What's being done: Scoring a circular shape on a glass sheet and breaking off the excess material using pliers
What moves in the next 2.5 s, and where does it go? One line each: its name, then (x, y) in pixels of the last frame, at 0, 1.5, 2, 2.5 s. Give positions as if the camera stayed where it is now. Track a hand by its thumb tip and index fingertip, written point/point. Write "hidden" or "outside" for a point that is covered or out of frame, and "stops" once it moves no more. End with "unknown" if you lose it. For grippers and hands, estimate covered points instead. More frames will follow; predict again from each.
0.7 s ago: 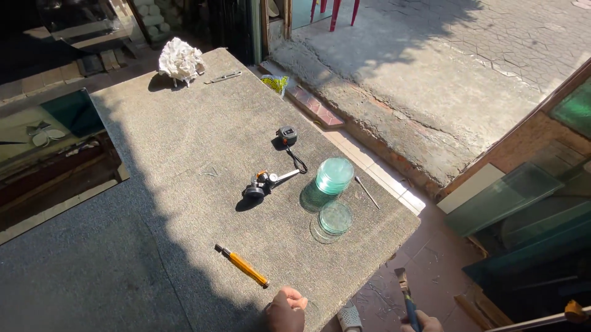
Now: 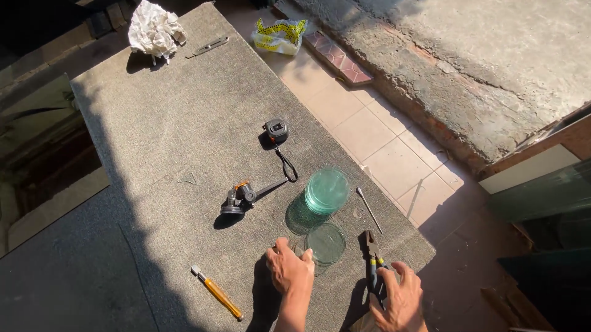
left hand: (308, 252)/(287, 242) (190, 200)/(185, 196) unknown

